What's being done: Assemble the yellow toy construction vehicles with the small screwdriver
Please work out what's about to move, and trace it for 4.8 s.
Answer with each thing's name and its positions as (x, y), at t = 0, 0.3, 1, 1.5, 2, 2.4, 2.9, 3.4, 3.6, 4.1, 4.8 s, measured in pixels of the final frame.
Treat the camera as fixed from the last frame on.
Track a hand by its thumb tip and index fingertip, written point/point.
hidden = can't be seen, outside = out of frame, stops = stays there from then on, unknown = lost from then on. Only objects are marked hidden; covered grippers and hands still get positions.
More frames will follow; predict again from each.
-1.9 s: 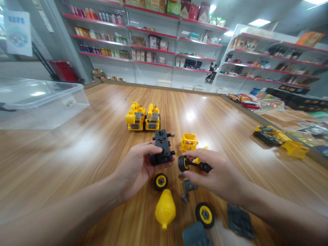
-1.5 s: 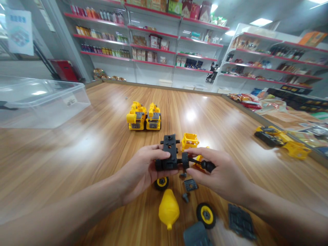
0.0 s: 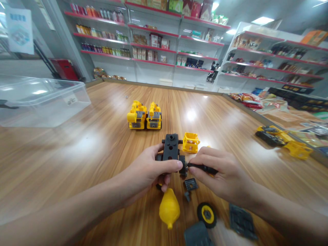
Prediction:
black toy vehicle chassis: (171, 152) (172, 152) (172, 153) (172, 153) (174, 155) (173, 154) (174, 155) (173, 153) (173, 155) (175, 156) (176, 156)
small black screwdriver: (205, 168) (205, 170) (207, 172) (206, 174) (207, 178) (207, 177) (208, 179) (210, 173) (209, 173) stops
black and yellow toy wheel: (182, 165) (184, 166) (183, 168) (183, 169) (184, 172) (183, 171) (186, 172) (185, 165) (186, 167) (186, 169) (187, 170)
left hand: (185, 163)/(179, 157) (187, 164)/(180, 160) (184, 164)/(180, 163) (186, 167)/(180, 162) (187, 172)/(182, 159) (186, 167)/(182, 162) (187, 166)/(184, 166) (189, 173)/(185, 158) (189, 174)/(185, 158) (188, 176)/(186, 158) (188, 177)/(186, 159)
right hand: (194, 169)/(189, 168) (195, 170)/(189, 171) (196, 173)/(190, 173) (196, 175)/(191, 175) (195, 177)/(189, 177) (197, 177)/(190, 175) (200, 176)/(193, 176) (198, 173)/(193, 169) (198, 173)/(194, 173) (197, 173)/(195, 177) (197, 175)/(197, 180)

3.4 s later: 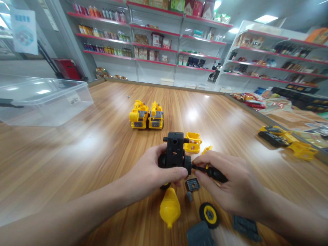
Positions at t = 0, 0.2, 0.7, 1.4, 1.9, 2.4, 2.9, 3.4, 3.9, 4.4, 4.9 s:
black toy vehicle chassis: (175, 152) (176, 154) (177, 156) (178, 156) (178, 156) (180, 158) (180, 158) (164, 145) (168, 153) (170, 167) (171, 172)
small black screwdriver: (213, 173) (212, 173) (212, 174) (211, 176) (210, 176) (210, 176) (210, 176) (212, 189) (215, 203) (219, 168) (218, 169)
black and yellow toy wheel: (188, 165) (189, 167) (189, 168) (189, 169) (190, 169) (190, 171) (190, 171) (175, 157) (177, 166) (181, 175) (183, 179)
black and yellow toy wheel: (210, 215) (210, 215) (210, 215) (210, 215) (210, 215) (210, 215) (210, 215) (208, 212) (206, 210) (197, 161) (196, 163)
yellow toy mixer drum: (170, 208) (170, 208) (170, 208) (170, 208) (170, 208) (170, 208) (170, 208) (170, 208) (175, 214) (179, 221) (179, 221)
left hand: (192, 172)/(188, 157) (192, 174)/(188, 158) (191, 175)/(188, 158) (191, 176)/(188, 159) (191, 178)/(189, 159) (191, 179)/(189, 157) (192, 178)/(191, 160) (176, 146)/(172, 147) (182, 157)/(176, 156) (180, 156)/(183, 161) (181, 159)/(183, 172)
right hand: (201, 173)/(196, 169) (200, 172)/(196, 173) (199, 172)/(197, 177) (199, 175)/(199, 179) (199, 176)/(199, 182) (196, 176)/(200, 186) (195, 175)/(203, 189) (210, 218)/(204, 211) (214, 228)/(204, 212) (200, 169)/(193, 154) (198, 172)/(192, 156)

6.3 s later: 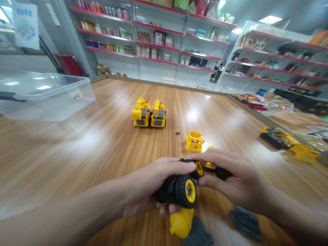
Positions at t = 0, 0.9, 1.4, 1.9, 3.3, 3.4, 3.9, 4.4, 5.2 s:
black toy vehicle chassis: (174, 183) (165, 169) (168, 172) (176, 182) (169, 162) (166, 159) (169, 161) stops
small black screwdriver: (219, 172) (200, 192) (220, 174) (213, 176) (203, 157) (199, 151) (207, 161) stops
black and yellow toy wheel: (187, 191) (172, 174) (175, 184) (179, 208) (176, 179) (174, 174) (179, 181) (176, 179) (176, 179)
black and yellow toy wheel: (197, 169) (183, 152) (187, 160) (195, 177) (185, 151) (182, 148) (186, 151) stops
left hand: (195, 162)/(197, 183) (182, 144)/(182, 161) (189, 156)/(186, 164) (203, 179)/(196, 180) (189, 149)/(183, 152) (186, 145)/(180, 149) (191, 153)/(182, 150) (189, 157)/(184, 150) (186, 152)/(182, 148)
right hand: (200, 179)/(192, 158) (198, 198)/(191, 196) (199, 183)/(203, 178) (194, 184)/(201, 182) (191, 155)/(196, 167) (188, 151)/(192, 163) (193, 158)/(198, 169) (194, 160)/(191, 161) (191, 158)/(188, 159)

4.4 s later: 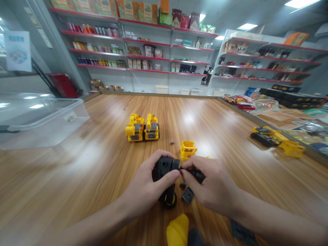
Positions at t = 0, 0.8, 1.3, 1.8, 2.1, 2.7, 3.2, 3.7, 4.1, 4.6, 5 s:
small black screwdriver: (196, 174) (196, 174) (198, 178) (199, 181) (199, 186) (198, 176) (197, 180) (197, 180) (196, 181) (194, 179) (199, 187)
black and yellow toy wheel: (170, 194) (169, 195) (170, 197) (169, 199) stops
black and yellow toy wheel: (176, 167) (174, 166) (177, 169) (179, 172) (180, 173) (178, 171) stops
left hand: (179, 171)/(176, 163) (176, 167)/(174, 162) (178, 174)/(177, 164) (180, 177)/(181, 165) (180, 179)/(181, 168) (178, 172)/(179, 167) (179, 172)/(179, 167) (178, 174)/(179, 167) (178, 171)/(179, 166) (178, 173)/(178, 167) (177, 175)/(178, 168)
right hand: (185, 172)/(183, 173) (182, 171)/(180, 171) (185, 176)/(187, 184) (186, 182)/(194, 190) (184, 175)/(187, 191) (185, 174)/(191, 190) (183, 178)/(189, 188) (183, 177)/(189, 189) (182, 178)/(189, 189) (180, 177)/(188, 192) (181, 176)/(186, 188)

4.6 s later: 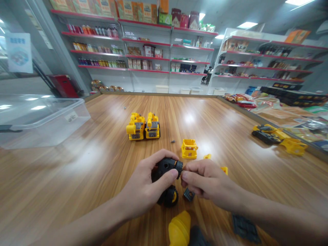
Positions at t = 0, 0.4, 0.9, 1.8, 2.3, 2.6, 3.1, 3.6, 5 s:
black toy vehicle chassis: (164, 177) (163, 177) (157, 166) (156, 158) (162, 160) (168, 175) (171, 176) (166, 185) (160, 194)
small black screwdriver: (196, 176) (201, 184) (190, 172) (186, 195) (200, 165) (203, 164) (201, 165) (199, 171) (201, 176)
black and yellow toy wheel: (171, 196) (170, 197) (167, 181) hidden hidden (159, 184) (161, 193) (152, 198) (142, 206)
black and yellow toy wheel: (178, 169) (178, 169) (169, 155) hidden hidden hidden (157, 164) (155, 166) hidden
black and yellow toy wheel: (174, 197) (174, 197) (174, 197) (173, 194) (180, 156) (180, 154) (180, 156) (180, 165) (178, 173)
left hand: (179, 170)/(180, 165) (179, 172)/(179, 165) (168, 154)/(168, 151) (160, 150)/(162, 152) (163, 155)/(167, 152) (179, 162)/(175, 157) (182, 166)/(175, 159) (182, 165)/(178, 161) (182, 167)/(181, 177)
right hand: (181, 174)/(189, 189) (182, 173)/(188, 185) (182, 170)/(184, 185) (179, 206)/(174, 199) (186, 163)/(182, 159) (187, 161)/(184, 153) (186, 162)/(185, 155) (183, 172)/(183, 167) (189, 178)/(186, 178)

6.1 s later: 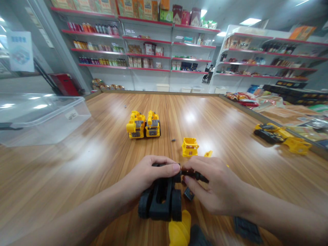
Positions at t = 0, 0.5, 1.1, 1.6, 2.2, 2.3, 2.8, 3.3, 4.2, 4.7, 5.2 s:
black toy vehicle chassis: (163, 193) (164, 195) (163, 196) (162, 194) (166, 172) (166, 172) (167, 170) (161, 151) (161, 168) stops
black and yellow toy wheel: (144, 205) (145, 207) (144, 206) (143, 204) (151, 176) (152, 177) hidden hidden hidden hidden hidden
black and yellow toy wheel: (178, 174) (179, 176) (178, 178) (178, 177) (181, 165) (181, 165) (182, 163) (173, 146) hidden hidden hidden
left hand: (184, 167)/(182, 174) (183, 165)/(181, 177) (178, 163)/(177, 177) (176, 158)/(179, 172) (169, 161)/(172, 147) (170, 164)/(173, 144) (172, 163)/(173, 141) (163, 154)/(166, 142) unknown
right hand: (188, 179)/(188, 182) (189, 179)/(188, 182) (187, 183)/(193, 189) (187, 183)/(191, 190) (186, 169)/(193, 182) (186, 170)/(193, 182) (186, 168)/(193, 185) (187, 173)/(190, 184) (186, 175)/(189, 182) (186, 176)/(192, 185) (186, 175)/(194, 184)

